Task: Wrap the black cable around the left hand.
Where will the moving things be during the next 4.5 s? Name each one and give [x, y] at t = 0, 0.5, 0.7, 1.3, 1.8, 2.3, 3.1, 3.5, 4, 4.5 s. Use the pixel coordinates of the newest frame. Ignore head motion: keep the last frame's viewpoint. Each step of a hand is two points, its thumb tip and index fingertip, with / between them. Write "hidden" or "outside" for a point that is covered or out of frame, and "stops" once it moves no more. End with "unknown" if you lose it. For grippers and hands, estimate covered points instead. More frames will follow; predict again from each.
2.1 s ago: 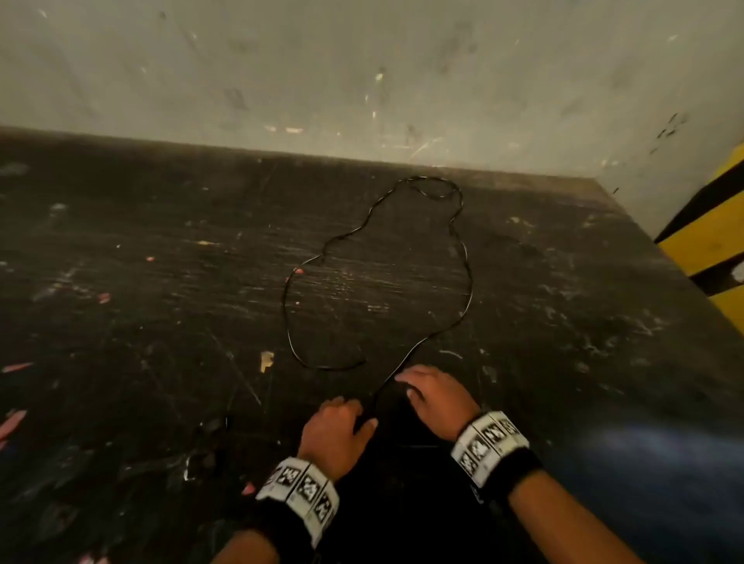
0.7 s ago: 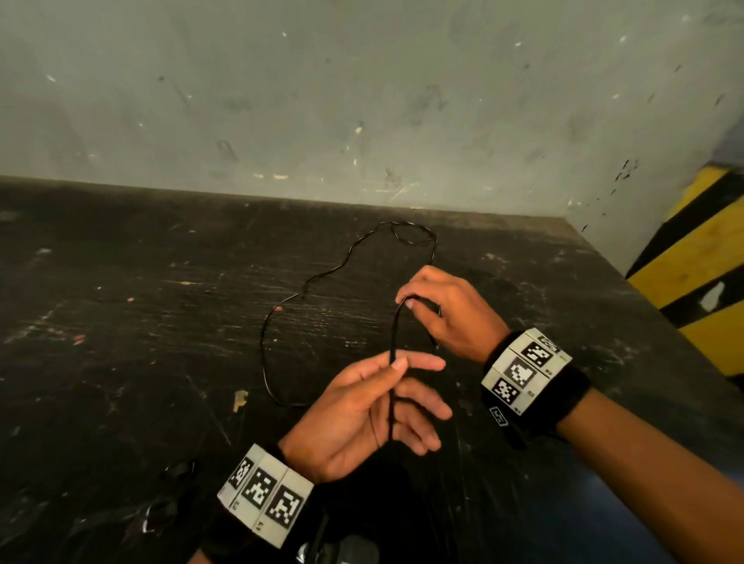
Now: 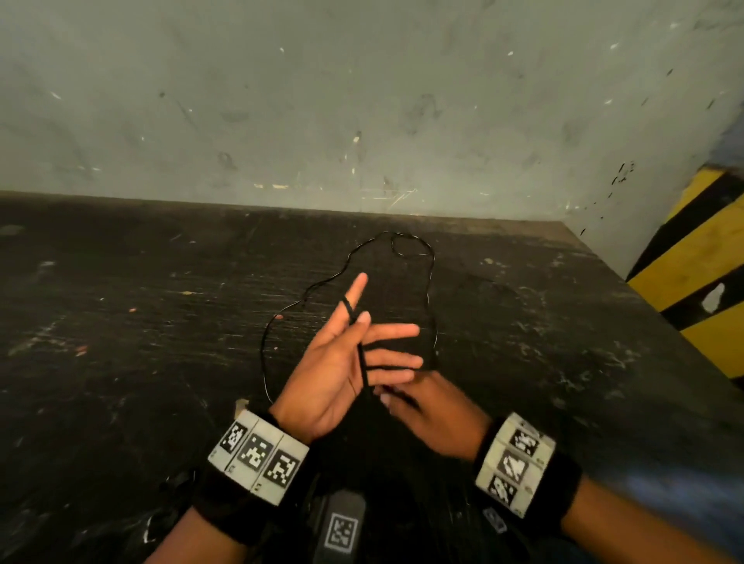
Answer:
black cable: [372, 273] [360, 283] [360, 290] [388, 319] [350, 318] [341, 312] [373, 347] [346, 328] [332, 318] [345, 321]
left hand: [371, 315]/[370, 271] [367, 339]/[384, 302] [376, 355]/[398, 321] [396, 358]/[436, 340] [377, 317]/[375, 241] [357, 338]/[369, 267] [377, 326]/[426, 309] [343, 276]/[380, 242] [358, 291]/[348, 244] [376, 322]/[372, 266]
right hand: [383, 396]/[380, 401] [374, 420]/[385, 436] [385, 408]/[391, 414] [405, 288]/[412, 285] [375, 354]/[370, 368] [344, 415]/[355, 432] [400, 271]/[414, 277] [369, 351]/[358, 373] [344, 418]/[340, 423] [348, 413]/[365, 421]

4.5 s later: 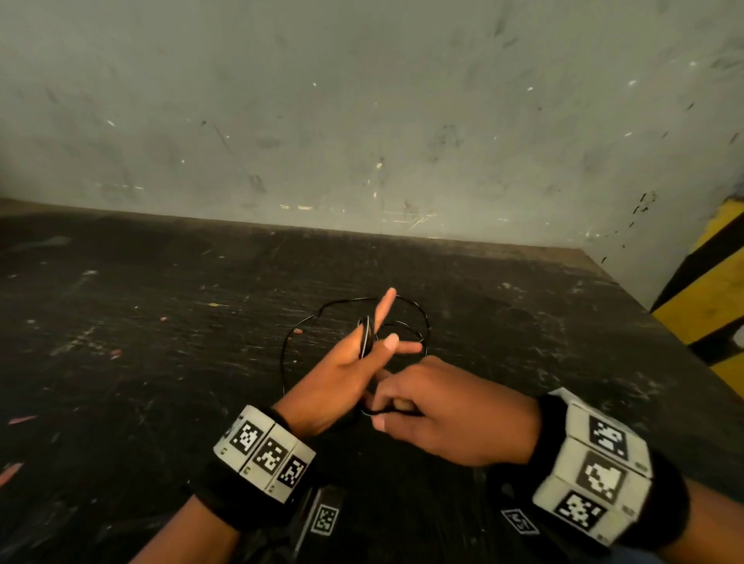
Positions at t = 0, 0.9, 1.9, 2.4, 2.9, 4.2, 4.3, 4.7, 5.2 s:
black cable: [366, 335] [375, 345] [370, 331] [394, 366] [350, 300] [373, 355] [367, 342] [348, 310] [330, 295]
left hand: [398, 335]/[395, 283] [397, 285]/[425, 256] [393, 326]/[410, 300] [402, 311]/[462, 309] [383, 287]/[364, 232] [382, 303]/[439, 298] [375, 287]/[430, 273] [368, 264]/[363, 226] [360, 269]/[339, 229]
right hand: [369, 419]/[385, 429] [399, 335]/[400, 352] [380, 376]/[383, 385] [408, 280]/[429, 282] [359, 392]/[358, 394] [403, 279]/[408, 285] [404, 287]/[401, 301] [348, 374]/[343, 380] [351, 412]/[347, 406]

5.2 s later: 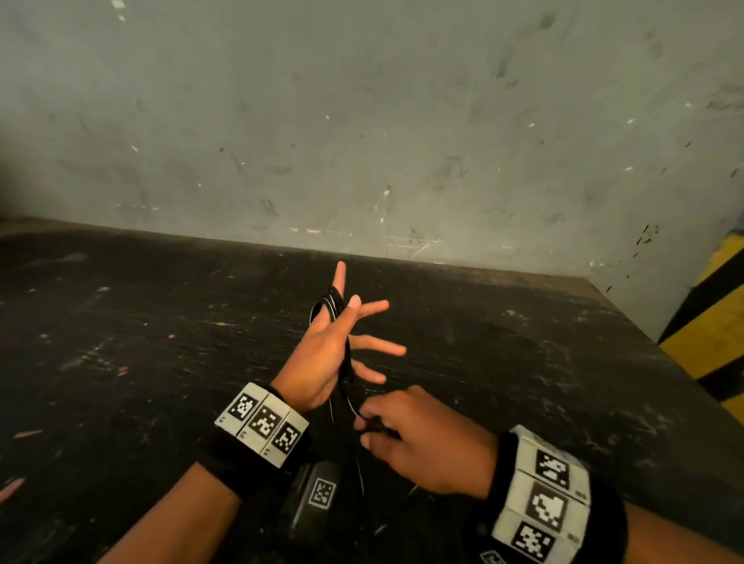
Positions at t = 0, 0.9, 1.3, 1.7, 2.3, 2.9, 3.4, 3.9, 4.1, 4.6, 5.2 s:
black cable: [337, 320] [389, 365] [364, 351] [318, 317] [375, 383] [388, 390] [361, 298] [348, 331] [368, 343] [395, 375] [368, 289]
left hand: [367, 296]/[347, 256] [414, 360]/[437, 329] [399, 360]/[393, 392] [350, 317]/[343, 341] [404, 401]/[388, 423] [420, 388]/[461, 404] [353, 228]/[374, 219] [350, 268]/[357, 255] [381, 292]/[392, 273] [420, 332]/[460, 351] [399, 237]/[391, 194]
right hand: [355, 436]/[351, 430] [488, 295]/[479, 282] [470, 315]/[481, 314] [484, 337]/[472, 317] [529, 216]/[527, 254] [528, 181]/[516, 219] [391, 385]/[408, 396] [380, 392]/[415, 409] [397, 369]/[417, 377] [431, 293]/[446, 287] [366, 356]/[373, 366]

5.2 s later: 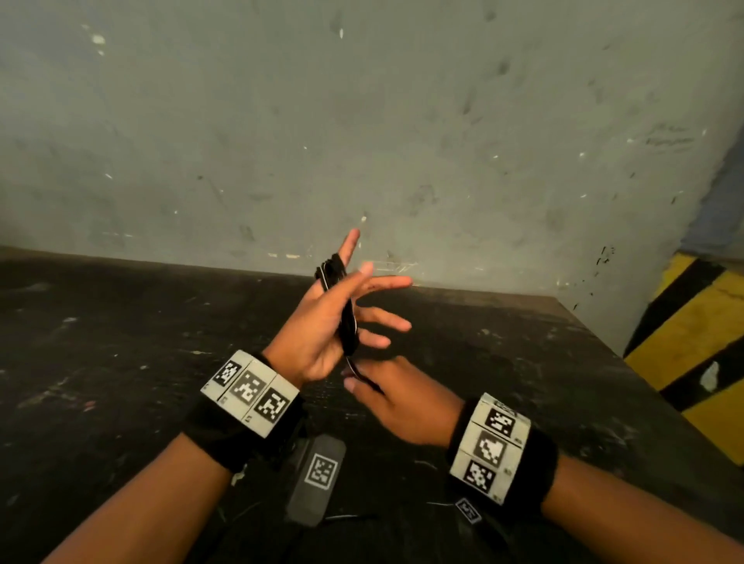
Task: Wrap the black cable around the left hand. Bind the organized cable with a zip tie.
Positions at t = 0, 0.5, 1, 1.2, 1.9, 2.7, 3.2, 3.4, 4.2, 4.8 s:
black cable: [345, 314] [348, 336] [379, 366] [367, 323] [353, 325] [352, 321] [331, 316] [350, 344] [326, 394] [185, 527]
left hand: [372, 265]/[365, 225] [389, 322]/[386, 280] [393, 309]/[454, 311] [343, 245]/[433, 246] [365, 268]/[373, 240] [346, 245]/[420, 247] [339, 252]/[341, 236] [376, 295]/[388, 273] [331, 325]/[323, 410] [192, 465]/[182, 512]
right hand: [344, 379]/[352, 389] [375, 366]/[394, 373] [405, 277]/[444, 285] [396, 302]/[403, 330] [366, 383]/[382, 395] [395, 303]/[395, 320] [338, 395]/[345, 397] [360, 389]/[360, 394] [335, 362]/[319, 365] [181, 475]/[202, 497]

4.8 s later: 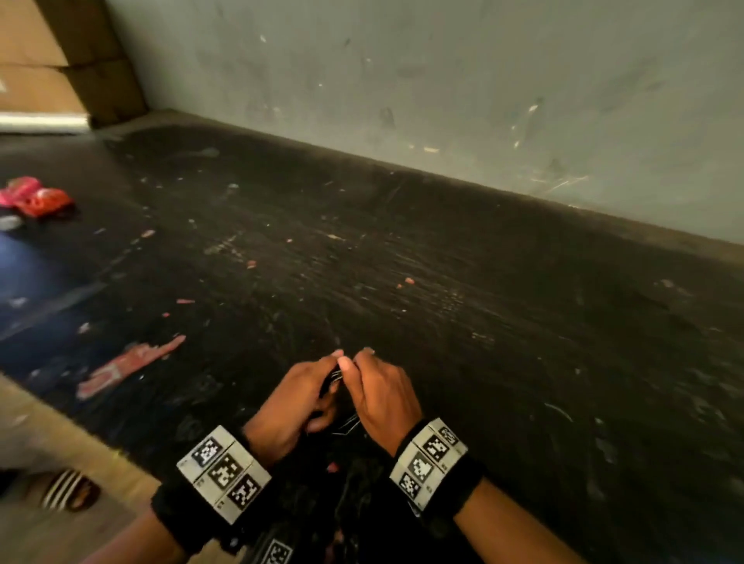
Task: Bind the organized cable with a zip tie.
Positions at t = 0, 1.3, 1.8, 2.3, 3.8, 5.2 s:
black cable: [339, 401] [241, 412] [364, 430] [515, 486] [477, 402] [512, 386]
black cable tie strap: hidden [300, 379] [395, 393] [560, 432] [487, 343] [523, 322]
left hand: [346, 349]/[338, 388] [268, 374]/[245, 383] [397, 398]/[385, 416] [533, 421]/[538, 447] [482, 337]/[487, 354] [514, 318]/[533, 344]
right hand: [344, 360]/[350, 377] [301, 382]/[301, 383] [403, 396]/[398, 401] [560, 456]/[560, 431] [490, 385]/[478, 369] [529, 340]/[521, 333]

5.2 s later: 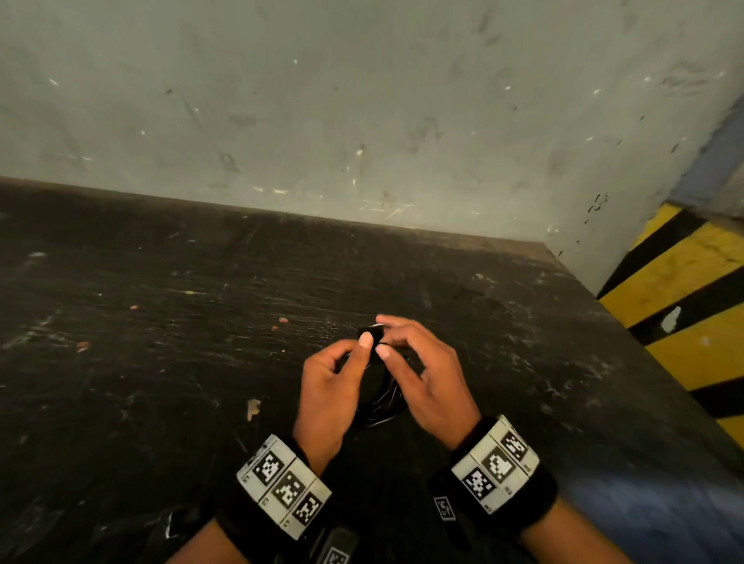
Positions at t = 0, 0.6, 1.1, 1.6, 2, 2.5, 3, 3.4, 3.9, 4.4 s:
black cable: [378, 390] [377, 388] [375, 390] [388, 361] [333, 396] [208, 524] outside outside [168, 557] [264, 532]
black cable tie strap: [374, 335] [386, 337] [397, 353] [429, 338] [375, 399] [236, 484] hidden hidden hidden hidden
black cable tie strap: [180, 523] [180, 523] hidden hidden hidden hidden [169, 524] [161, 493] [205, 471] [303, 441]
left hand: [367, 334]/[386, 350] [384, 348]/[393, 340] [391, 347]/[392, 357] [372, 355]/[373, 357] [298, 346]/[305, 364] [168, 465]/[192, 491] [30, 504]/[49, 515] [124, 488]/[119, 520] [218, 474]/[206, 510] [304, 455]/[294, 489]
right hand: [382, 348]/[374, 345] [390, 335]/[385, 335] [396, 341]/[387, 344] [432, 330]/[430, 331] [378, 399]/[378, 387] [223, 494]/[218, 485] [190, 513]/[180, 507] [179, 498]/[177, 502] [217, 489]/[218, 497] [318, 442]/[307, 455]

